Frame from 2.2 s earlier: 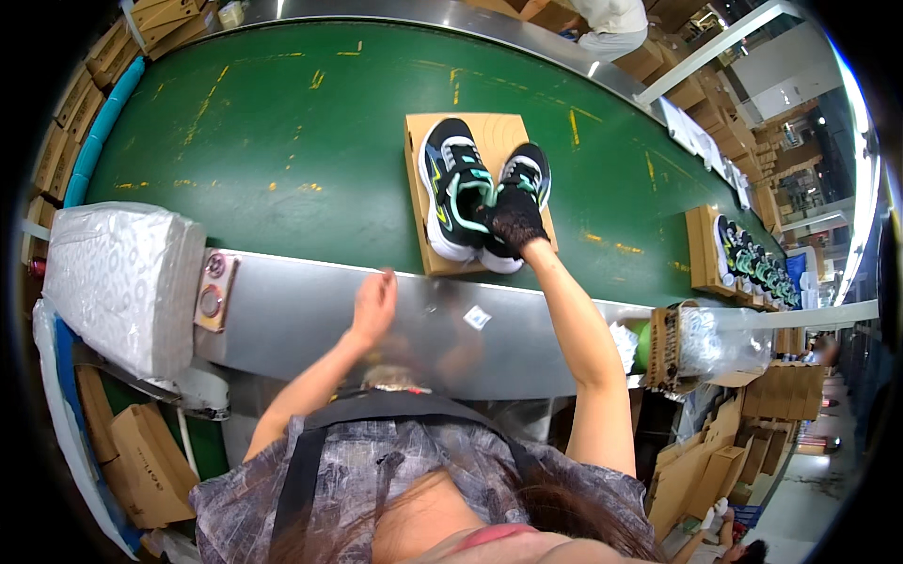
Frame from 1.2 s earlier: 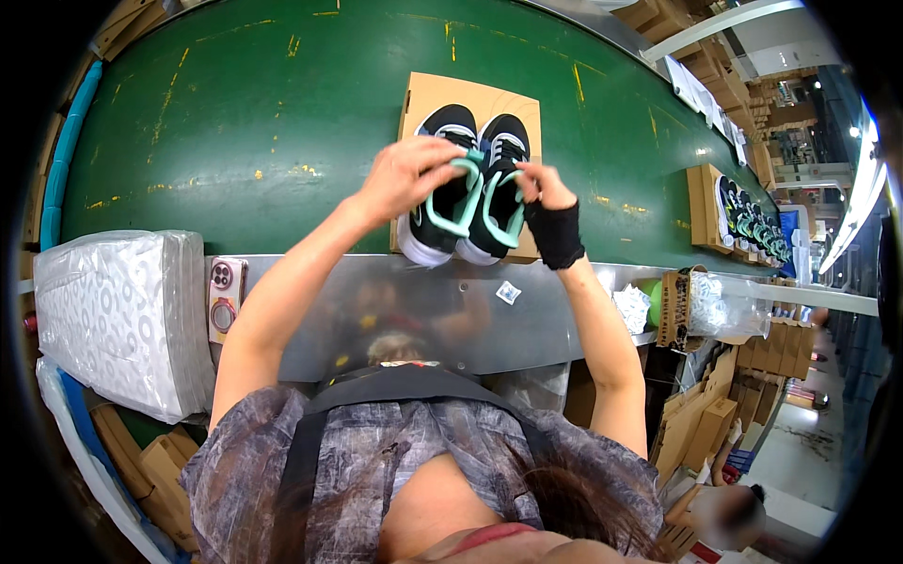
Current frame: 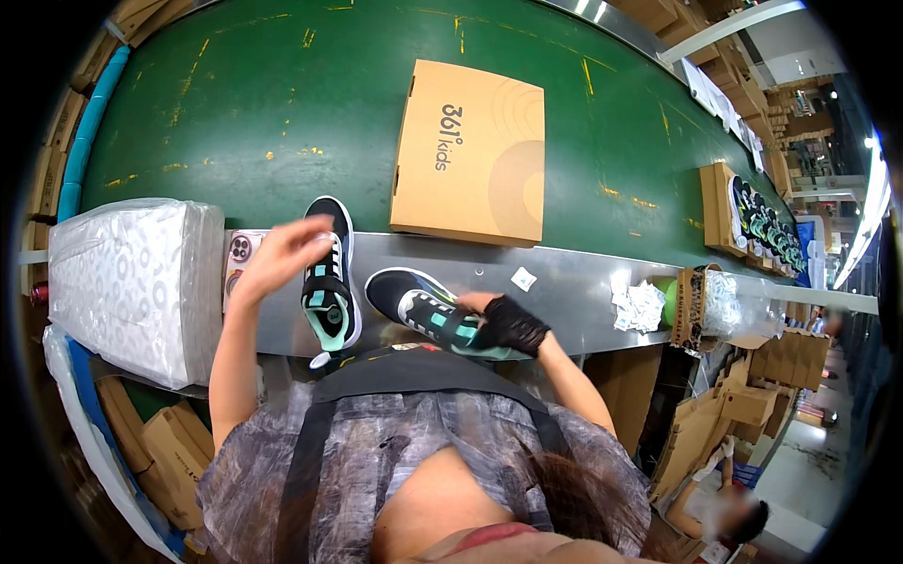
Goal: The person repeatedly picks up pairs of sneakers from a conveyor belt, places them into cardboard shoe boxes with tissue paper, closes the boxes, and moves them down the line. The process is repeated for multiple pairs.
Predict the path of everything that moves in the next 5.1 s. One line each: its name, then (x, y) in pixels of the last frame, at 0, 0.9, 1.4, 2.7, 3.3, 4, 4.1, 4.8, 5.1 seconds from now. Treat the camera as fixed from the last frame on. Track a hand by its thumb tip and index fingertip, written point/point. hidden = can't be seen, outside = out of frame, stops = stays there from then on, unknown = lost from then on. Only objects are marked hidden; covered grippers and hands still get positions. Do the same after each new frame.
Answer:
cardboard shoe box: (470, 152) (470, 152) (470, 152) (452, 155) (447, 154) (447, 151) (450, 151) (422, 105) (422, 105)
small white desiccant packet: (523, 279) (523, 279) (505, 220) (382, 158) (382, 158) (382, 158) (382, 158) hidden hidden
pink smartphone: (241, 265) (241, 265) (243, 263) (234, 295) (255, 297) stops
patterned tissue paper sheet: hidden hidden hidden hidden hidden (131, 286) (129, 278) (280, 170) (406, 127)
left hand: (327, 244)/(328, 226) (363, 168)/(349, 153) (264, 275)/(229, 264) (212, 286)/(237, 264) (202, 274)/(198, 257) (156, 268)/(150, 264) (152, 265)/(151, 266) (369, 78)/(365, 76) (439, 146)/(434, 101)
right hand: (473, 318)/(461, 297) (529, 284)/(540, 265) (508, 236)/(518, 220) (424, 246)/(420, 200) (424, 237)/(416, 197) (414, 235)/(404, 197) (413, 235)/(402, 196) (367, 189)/(401, 129) (621, 173)/(638, 172)

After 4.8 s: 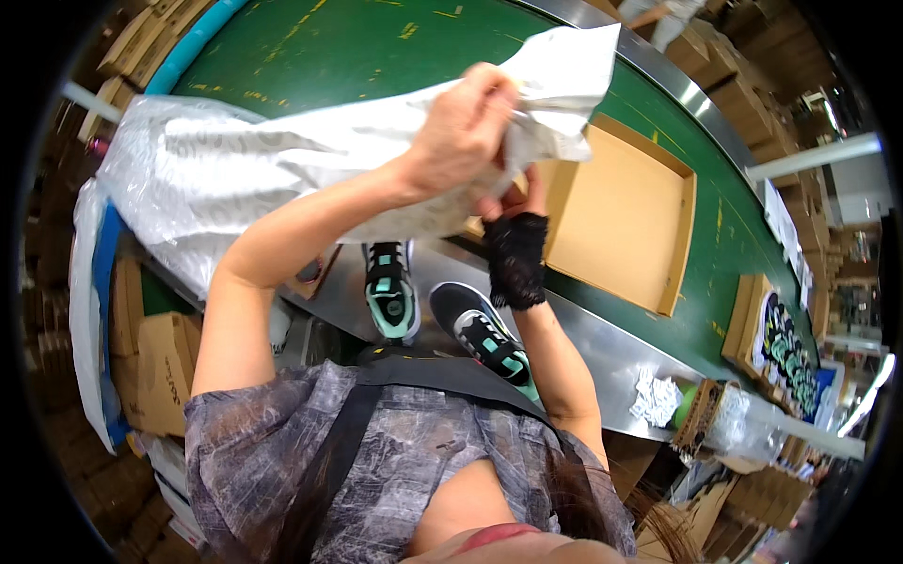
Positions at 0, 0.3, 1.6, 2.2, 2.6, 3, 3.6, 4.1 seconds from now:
cardboard shoe box: (600, 211) (600, 211) (600, 211) (600, 211) (600, 211) (600, 211) (557, 163) (594, 193)
black and mint sneaker: (389, 286) (389, 286) (433, 277) (506, 181) hidden hidden hidden hidden
black and mint sneaker: (483, 336) (483, 336) (483, 336) (483, 336) (483, 336) (495, 344) (493, 150) hidden
patterned tissue paper sheet: (402, 148) (512, 162) (582, 182) (572, 166) (551, 174) (548, 167) (548, 167) hidden
left hand: (518, 104)/(512, 101) (540, 188)/(549, 147) (390, 119)/(387, 123) (492, 132)/(497, 139) (484, 202)/(482, 156) (463, 343)/(507, 301) (494, 125)/(488, 150) (468, 141)/(475, 154)
right hand: (475, 197)/(517, 159) (683, 270)/(697, 274) (456, 309)/(468, 312) (472, 197)/(473, 190) (518, 347)/(530, 330) (506, 372)/(502, 356) (563, 261)/(554, 255) (571, 291)/(591, 259)

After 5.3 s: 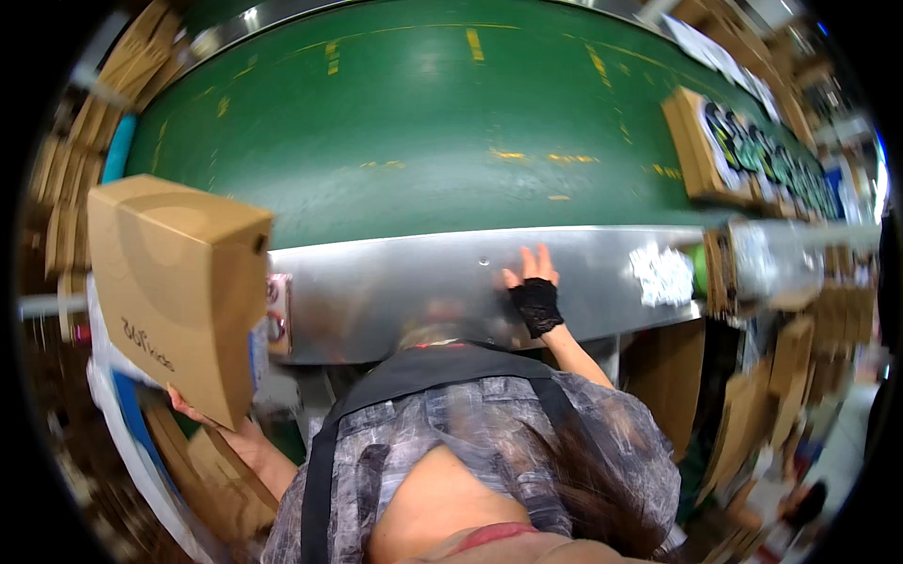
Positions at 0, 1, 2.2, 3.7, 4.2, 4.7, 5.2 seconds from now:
cardboard shoe box: (176, 296) (248, 552) hidden (291, 490) stops
cardboard shoe box: (694, 147) (694, 147) (694, 147) (694, 147) (694, 147) (562, 159) (526, 155)
black and mint sneaker: (721, 144) (721, 144) (721, 144) (573, 168) (433, 332) stops
black and mint sneaker: hidden hidden (733, 148) (651, 171) (438, 269) stops
left hand: (177, 393)/(176, 366) outside/(289, 544) (398, 287)/(367, 268) (429, 269)/(402, 253) (471, 244)/(460, 247) (502, 169)/(490, 178) (387, 197)/(376, 183)
right hand: (508, 273)/(526, 249) (526, 241)/(526, 226) (555, 251)/(562, 231) (622, 205)/(620, 183) (501, 272)/(498, 259) (556, 221)/(563, 189) (632, 255)/(643, 253)

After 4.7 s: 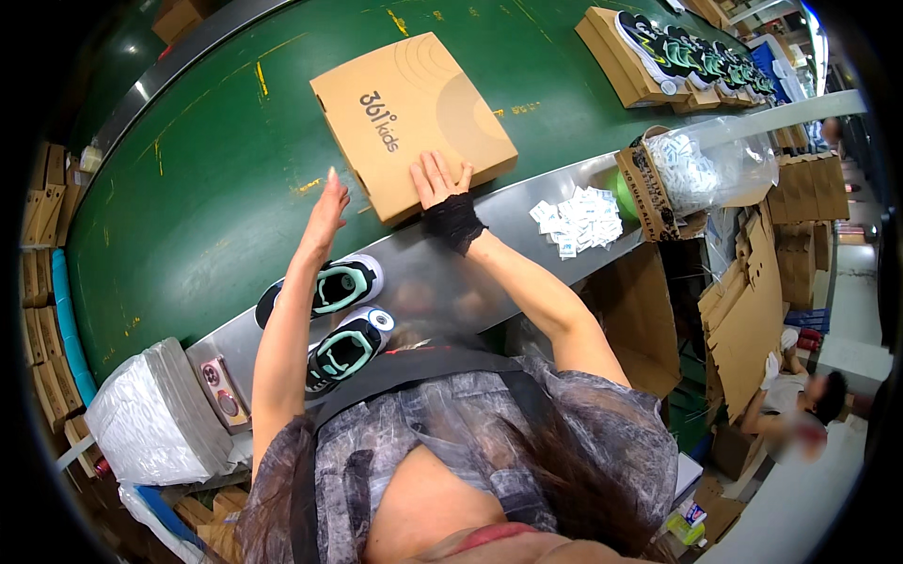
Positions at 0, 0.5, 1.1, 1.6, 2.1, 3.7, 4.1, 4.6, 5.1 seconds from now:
cardboard shoe box: (412, 127) (359, 145) (310, 168) (307, 173) (185, 212) stops
black and mint sneaker: (343, 352) (343, 352) (343, 352) (343, 352) (343, 352) (318, 345) (261, 189) hidden hidden
black and mint sneaker: (325, 289) (325, 289) (325, 289) (325, 289) (325, 289) (325, 289) (325, 289) (325, 289) (307, 300)
small white desiccant packet: hidden hidden (394, 151) (274, 197) (274, 197) hidden hidden hidden hidden
patterned tissue paper sheet: hidden hidden (142, 424) (143, 422) (107, 379) (320, 180) (224, 207) (267, 182) (264, 196)
left hand: (330, 175)/(339, 181) (254, 242)/(244, 231) (166, 408)/(156, 417) (161, 413)/(159, 415) (122, 324)/(125, 313) (197, 243)/(200, 240) (162, 248)/(164, 245) (269, 240)/(262, 214) (288, 330)/(258, 285)
right hand: (419, 198)/(410, 164) (535, 198)/(548, 192) (396, 178)/(396, 159) (328, 244)/(323, 224) (241, 327)/(213, 253) (348, 360)/(347, 348) (248, 213)/(250, 202) (358, 240)/(364, 234) (332, 271)/(337, 287)

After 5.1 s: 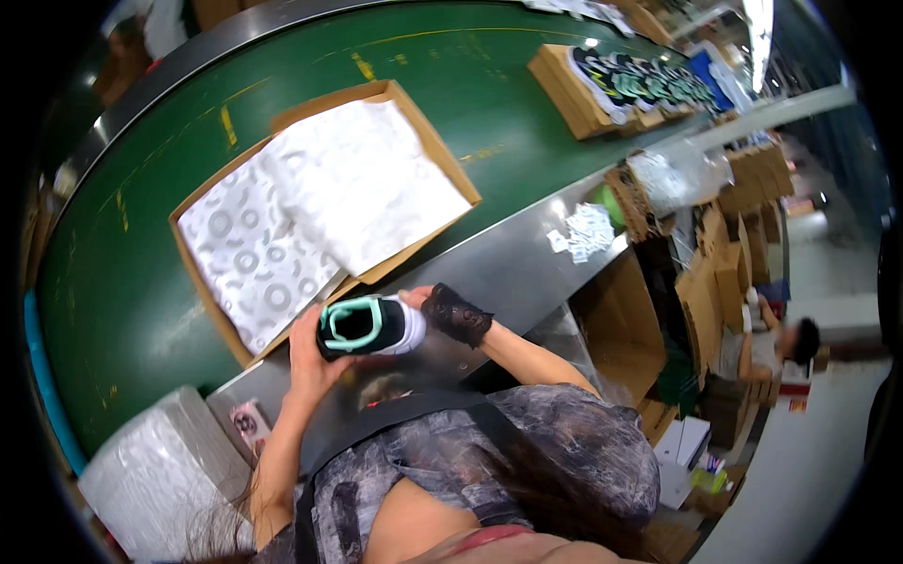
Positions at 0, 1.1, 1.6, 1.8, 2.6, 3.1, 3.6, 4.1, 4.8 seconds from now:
cardboard shoe box: (325, 219) (245, 247) (243, 277) (261, 306) (317, 338) (400, 537) (399, 555) (371, 476) (371, 487)
blue chair with brown seat: hidden hidden hidden hidden (491, 490) (491, 490) (491, 490) (488, 478) (393, 508)
left hand: (354, 357)/(321, 312) (214, 291)/(223, 285) (220, 281)/(248, 265) (250, 318)/(271, 296) (346, 422)/(314, 409) (438, 517)/(415, 509) (467, 561)/(438, 553) (546, 535)/(551, 525) outside
right hand: (403, 292)/(399, 309) (372, 281)/(337, 263) (378, 281)/(329, 265) (410, 299)/(372, 282) (348, 206)/(327, 168) (292, 278)/(259, 249) (304, 513)/(307, 488) (341, 463)/(342, 438) (350, 481)/(346, 459)

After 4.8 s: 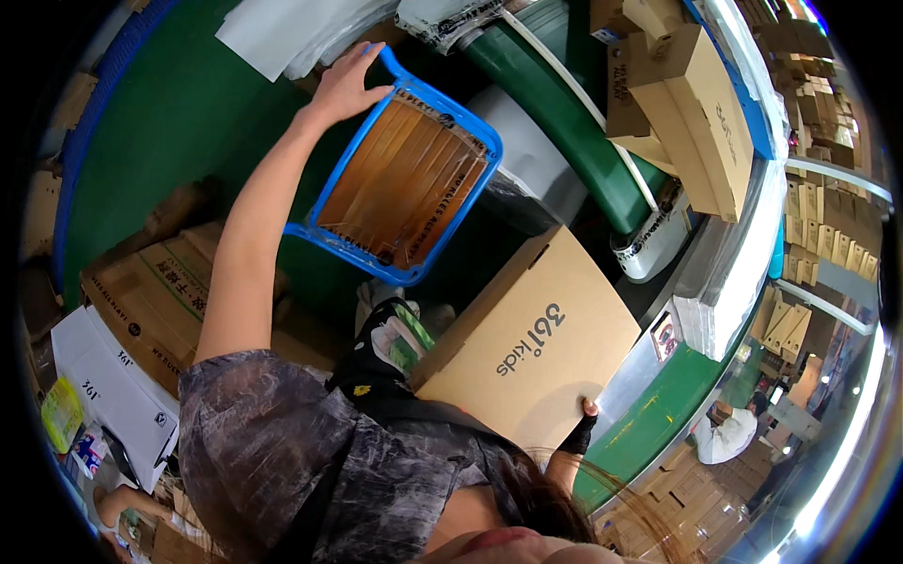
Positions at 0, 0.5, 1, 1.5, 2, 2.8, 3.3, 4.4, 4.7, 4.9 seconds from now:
cardboard shoe box: (533, 345) (421, 204) (426, 178) outside hidden hidden hidden hidden hidden hidden
blue chair with brown seat: (395, 176) (325, 126) (325, 126) (325, 126) hidden hidden hidden hidden hidden hidden
cardboard shoe box: (475, 539) (475, 539) (475, 539) (475, 539) (475, 539) (506, 539) (559, 525) (558, 521) (576, 508) (576, 508)
black and mint sneaker: hidden hidden hidden hidden outside outside (575, 538) (561, 449) stops
black and mint sneaker: hidden hidden hidden hidden hidden (502, 559) (547, 544) (568, 461) stops
left hand: (375, 88)/(372, 49) (363, 254)/(353, 229) (376, 212)/(364, 209) outside outside (600, 476)/(591, 471) (595, 476)/(588, 472) (591, 458)/(594, 444) (619, 443)/(618, 431) (686, 397)/(685, 392)
right hand: (588, 406)/(571, 384) (505, 192)/(497, 152) (568, 331)/(574, 321) (540, 450)/(545, 444) (506, 476)/(508, 474) (515, 521)/(510, 515) (549, 522)/(549, 530) (525, 547)/(517, 549) (448, 507)/(445, 508) (461, 521)/(454, 520)

